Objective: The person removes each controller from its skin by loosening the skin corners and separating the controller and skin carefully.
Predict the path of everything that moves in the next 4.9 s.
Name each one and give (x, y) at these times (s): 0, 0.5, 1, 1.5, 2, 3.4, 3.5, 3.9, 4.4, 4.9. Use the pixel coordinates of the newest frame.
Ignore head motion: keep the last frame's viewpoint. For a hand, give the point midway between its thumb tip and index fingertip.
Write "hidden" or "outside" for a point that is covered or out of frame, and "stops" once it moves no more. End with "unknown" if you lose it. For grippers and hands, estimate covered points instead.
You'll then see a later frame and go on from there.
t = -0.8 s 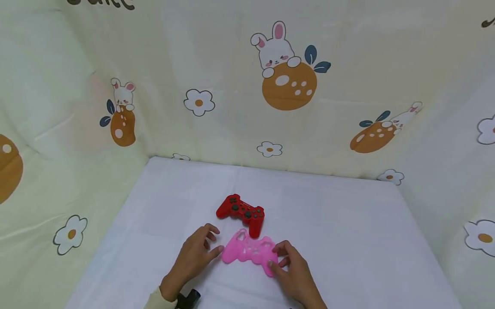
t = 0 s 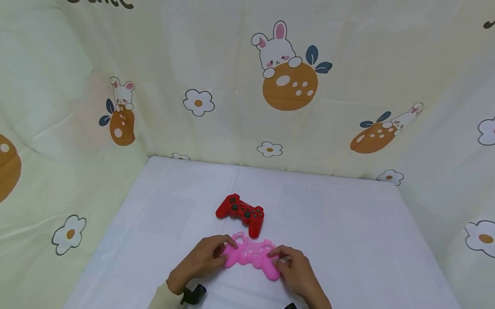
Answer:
pink silicone controller skin: (251, 254) (247, 245) (224, 214) (204, 191) (191, 186) (190, 191) stops
left hand: (241, 249) (233, 241) (212, 214) (195, 189) (186, 182) (213, 190) (220, 193) (238, 198) (245, 204) (242, 206)
right hand: (279, 255) (276, 244) (253, 213) (231, 191) (216, 189) (225, 194) (229, 195) (245, 202) (257, 212) (262, 213)

